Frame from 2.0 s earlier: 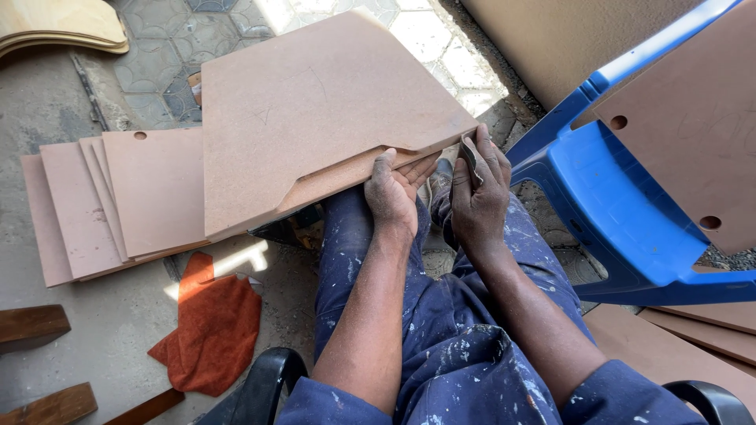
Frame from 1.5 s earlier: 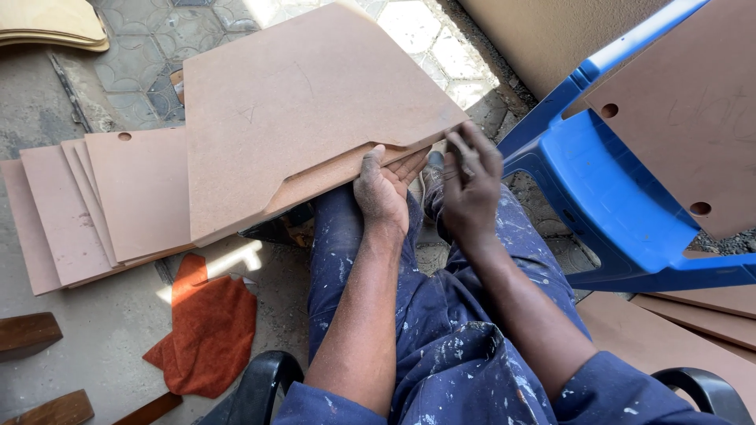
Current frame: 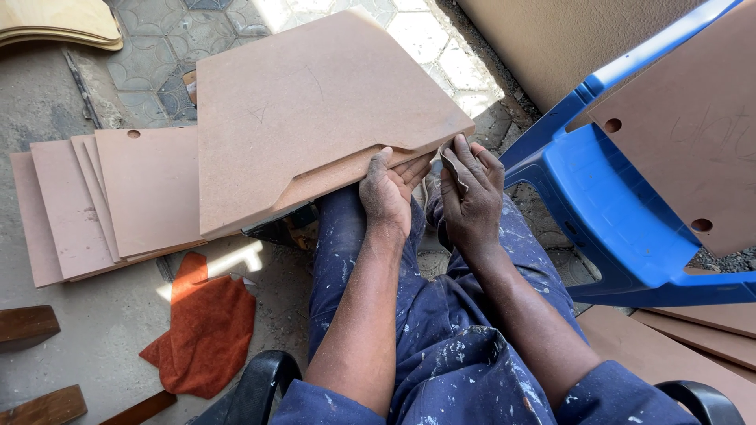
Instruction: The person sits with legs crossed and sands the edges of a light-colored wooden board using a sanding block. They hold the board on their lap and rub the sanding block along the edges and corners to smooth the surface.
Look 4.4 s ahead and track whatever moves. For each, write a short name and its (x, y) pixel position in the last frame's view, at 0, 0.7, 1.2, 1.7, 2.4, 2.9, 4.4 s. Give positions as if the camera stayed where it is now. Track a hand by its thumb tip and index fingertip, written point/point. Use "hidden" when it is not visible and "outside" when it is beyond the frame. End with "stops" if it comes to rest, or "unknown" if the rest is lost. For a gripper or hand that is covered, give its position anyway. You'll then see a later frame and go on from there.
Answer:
folded piece of gray sandpaper: (455, 170) (425, 178) (460, 168) (413, 183) (444, 172) (422, 181) (435, 174)
right hand: (444, 168)/(445, 150) (413, 184)/(416, 164) (444, 168)/(457, 147) (409, 193)/(402, 174) (438, 175)/(435, 159) (411, 189)/(409, 170) (434, 187)/(436, 160)

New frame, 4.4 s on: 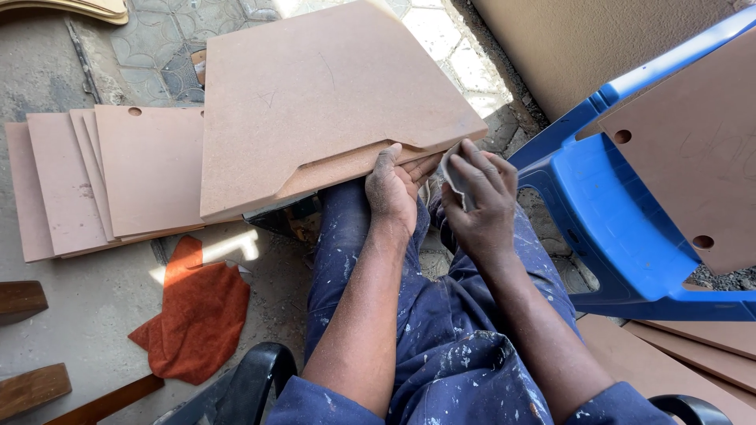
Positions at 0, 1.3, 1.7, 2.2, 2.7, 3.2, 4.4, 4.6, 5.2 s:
light wooden board with a recessed handle notch: (328, 102) (329, 101) (330, 99) (335, 94) (334, 101) (331, 101) (316, 106) (309, 105) (302, 107)
folded piece of gray sandpaper: (450, 172) (456, 170) (470, 184) (452, 174) (471, 182) (474, 200) (468, 190) (451, 198) (412, 218)
left hand: (402, 142)/(415, 137) (396, 141)/(409, 136) (398, 142)/(412, 135) (404, 145)/(403, 137) (400, 147)/(413, 138) (398, 144)/(414, 139) (374, 153)/(389, 141) (355, 154)/(364, 152) (352, 155)/(343, 157)
right hand: (447, 186)/(452, 158) (441, 176)/(450, 152) (471, 161)/(491, 138) (472, 155)/(479, 159) (464, 197)/(443, 142) (450, 211)/(429, 156) (453, 198)/(463, 141) (446, 215)/(445, 155) (418, 228)/(404, 163)

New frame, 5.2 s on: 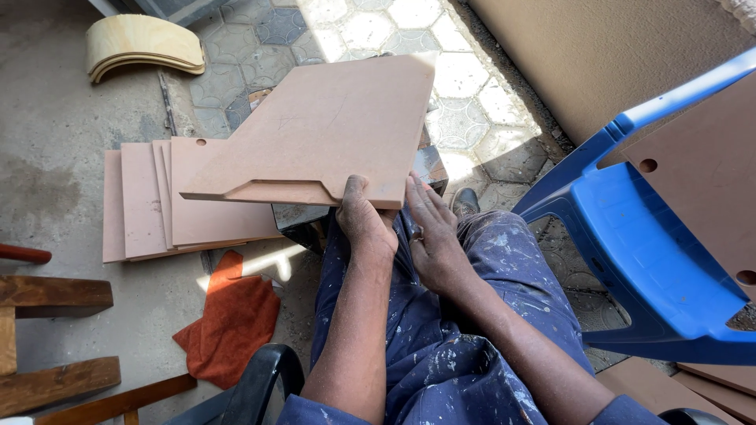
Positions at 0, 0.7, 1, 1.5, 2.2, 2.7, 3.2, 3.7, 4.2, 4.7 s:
light wooden board with a recessed handle notch: (325, 133) (313, 136) (311, 138) (320, 137) (321, 137) (318, 138) stops
folded piece of gray sandpaper: (413, 228) (393, 225) (422, 209) (405, 215) (402, 214) (395, 221) (392, 217) (388, 221) (402, 203) (397, 232)
left hand: (364, 172)/(359, 176) (343, 171)/(334, 173) (343, 181)/(341, 180) (358, 180)/(350, 177) (359, 189)/(354, 195) (358, 185)/(354, 190) (359, 189)/(355, 193) (356, 188)/(351, 193) (357, 186)/(356, 193) (358, 186)/(357, 192)
right hand: (420, 238)/(406, 179) (401, 228)/(378, 174) (411, 217)/(411, 171) (387, 210)/(394, 191) (385, 215)/(387, 208) (382, 214)/(385, 214) (378, 215)/(381, 215) (372, 228)/(374, 222) (391, 203)/(392, 199) (391, 233)/(386, 209)

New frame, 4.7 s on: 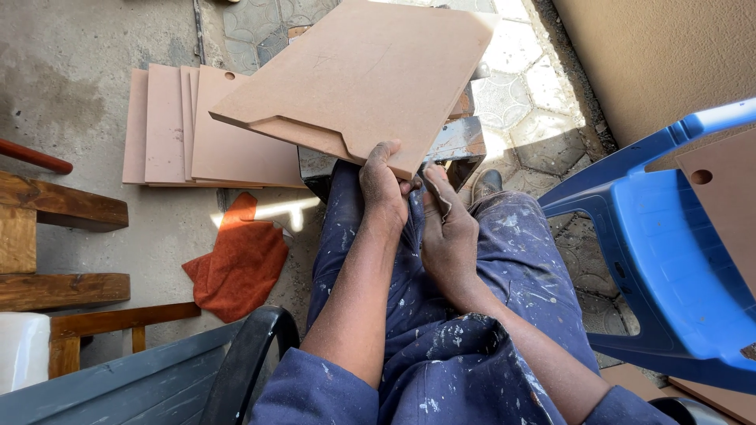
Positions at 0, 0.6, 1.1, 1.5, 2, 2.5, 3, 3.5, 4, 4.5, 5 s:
folded piece of gray sandpaper: (435, 196) (434, 174) (423, 186) (420, 179) (433, 169) (420, 186) (423, 192) (427, 166) (425, 174) (409, 211) (418, 184)
left hand: (398, 142)/(394, 149) (404, 140)/(399, 145) (404, 139)/(395, 141) (403, 138)/(394, 137) (403, 135)/(394, 135) (398, 138)/(391, 140) (400, 140)/(392, 141) (399, 136)/(390, 136) stops
right hand: (429, 196)/(428, 170) (431, 171)/(438, 144) (415, 179)/(422, 145) (409, 182)/(421, 150) (420, 157)/(422, 137) (412, 176)/(411, 155) (414, 185)/(413, 164) (423, 167)/(434, 142) (423, 171)/(426, 144) (413, 216)/(407, 176) (419, 185)/(420, 144)

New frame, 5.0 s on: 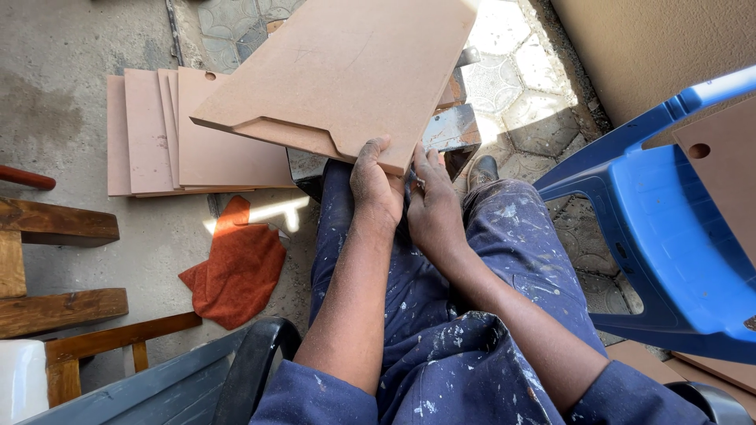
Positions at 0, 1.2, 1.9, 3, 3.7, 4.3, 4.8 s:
light wooden board with a recessed handle notch: (341, 74) (359, 78) (394, 71) (399, 94) (425, 52) (417, 85) (406, 92)
folded piece of gray sandpaper: (413, 182) (481, 159) (455, 145) (441, 183) (487, 80) (419, 165) (530, 99)
left hand: (388, 132)/(378, 129) (414, 149)/(410, 136) (349, 159)/(370, 143) (325, 128)/(372, 112) (345, 72)/(362, 79) (353, 110)/(371, 102) (360, 106)/(388, 109)
right hand: (415, 182)/(414, 140) (480, 127)/(483, 116) (437, 51)/(434, 82) (415, 133)/(432, 124) (466, 102)/(466, 78) (440, 173)/(383, 122) (528, 117)/(534, 69)

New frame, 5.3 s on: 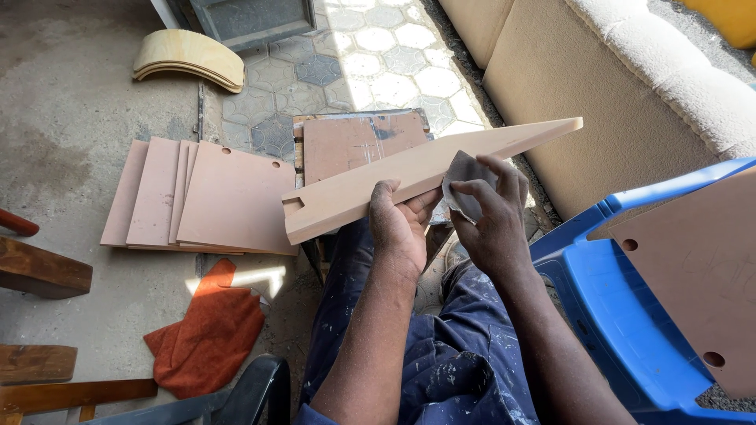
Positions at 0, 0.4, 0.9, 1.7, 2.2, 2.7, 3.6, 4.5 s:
folded piece of gray sandpaper: (467, 187) (463, 200) (461, 206) (467, 207) (467, 204) (474, 205) (448, 218) (462, 208)
left hand: (393, 175)/(411, 172) (394, 178)/(414, 176) (368, 176)/(417, 171) (402, 186)/(439, 184) (405, 193)/(445, 188) (416, 194)/(453, 190) (413, 198)/(442, 189) (419, 194)/(442, 180)
right hand: (454, 210)/(455, 187) (440, 222)/(453, 191) (457, 195)/(461, 189) (453, 209)/(451, 200) (450, 209)/(451, 204) (458, 210)/(459, 203) (431, 226)/(431, 219) (449, 210)/(444, 205)

